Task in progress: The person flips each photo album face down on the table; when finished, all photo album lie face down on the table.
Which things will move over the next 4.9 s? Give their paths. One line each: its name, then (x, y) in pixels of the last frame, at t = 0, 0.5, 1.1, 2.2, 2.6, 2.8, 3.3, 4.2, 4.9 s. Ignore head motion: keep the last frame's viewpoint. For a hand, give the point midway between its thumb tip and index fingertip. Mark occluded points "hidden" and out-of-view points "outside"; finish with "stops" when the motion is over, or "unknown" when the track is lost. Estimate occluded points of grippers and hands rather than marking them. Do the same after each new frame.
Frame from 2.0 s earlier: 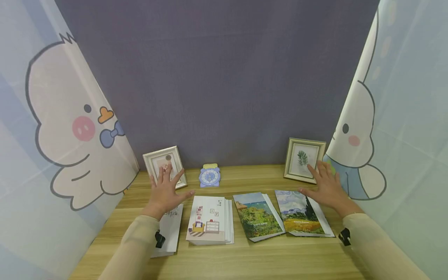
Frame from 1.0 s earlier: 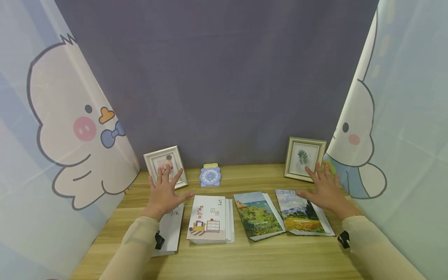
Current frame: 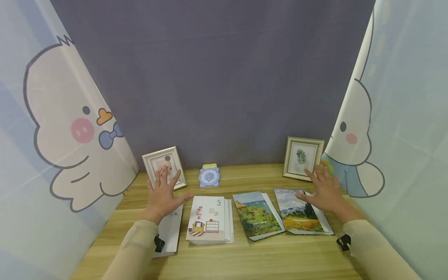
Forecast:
left hand: (182, 185) (189, 189) (208, 192) (247, 201) (262, 204) (268, 206) (278, 207) (287, 216) (288, 214)
right hand: (304, 183) (306, 191) (304, 202) (304, 211) (305, 212) (307, 213) (308, 216) stops

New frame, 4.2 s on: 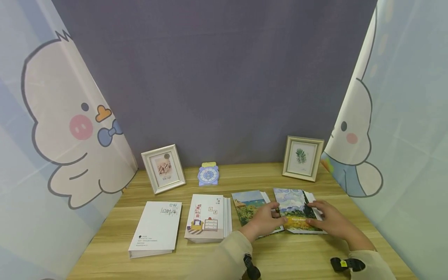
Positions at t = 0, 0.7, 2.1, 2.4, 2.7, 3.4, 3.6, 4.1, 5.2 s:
wheat field and cypress painting photo album: (300, 212) (300, 211) (295, 204) (294, 204) (294, 204) (294, 204) (296, 203) (298, 203) (306, 207)
left hand: (286, 215) (287, 213) (288, 206) (290, 206) (292, 207) (296, 207) (297, 207) (296, 209) (304, 225)
right hand: (309, 218) (308, 216) (304, 209) (302, 209) (301, 208) (303, 201) (305, 199) (310, 197) (324, 199)

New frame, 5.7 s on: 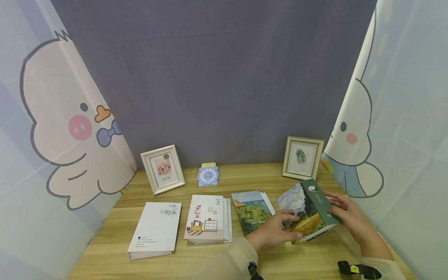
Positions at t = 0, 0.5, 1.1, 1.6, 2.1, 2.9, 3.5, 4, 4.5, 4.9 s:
left hand: (304, 231) (306, 233) (306, 234) (306, 235) (306, 234) (293, 221) (265, 213) (249, 213) (240, 217) (240, 219)
right hand: (330, 201) (331, 207) (330, 211) (331, 216) (330, 221) (315, 209) (289, 204) (275, 208) (268, 217) (267, 223)

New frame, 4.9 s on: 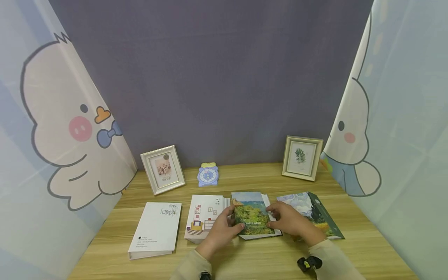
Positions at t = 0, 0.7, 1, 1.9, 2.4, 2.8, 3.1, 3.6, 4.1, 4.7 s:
right hand: (267, 222) (267, 224) (266, 224) (262, 221) (261, 220) (259, 219) (258, 218) (257, 216) (259, 212) (261, 209)

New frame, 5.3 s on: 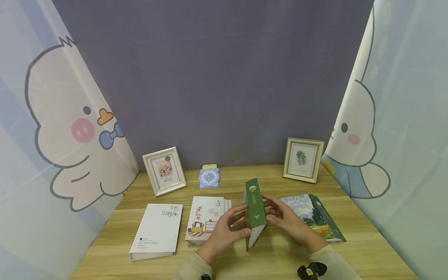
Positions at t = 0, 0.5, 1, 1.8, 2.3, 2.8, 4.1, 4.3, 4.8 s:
left hand: (249, 221) (249, 223) (250, 225) (250, 229) (250, 233) stops
right hand: (265, 208) (267, 208) (269, 207) (268, 207) (270, 209) (271, 211) (272, 216) stops

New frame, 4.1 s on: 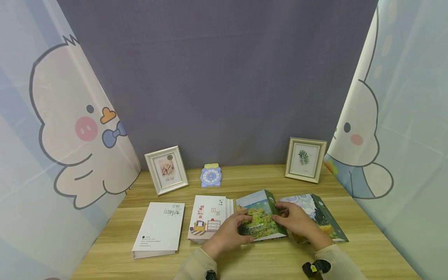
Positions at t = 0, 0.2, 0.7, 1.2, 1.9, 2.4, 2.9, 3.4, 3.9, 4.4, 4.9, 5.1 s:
right hand: (274, 216) (274, 216) (274, 219) (274, 221) (272, 217) (264, 215) (247, 214) (239, 214) (229, 218) (223, 225) stops

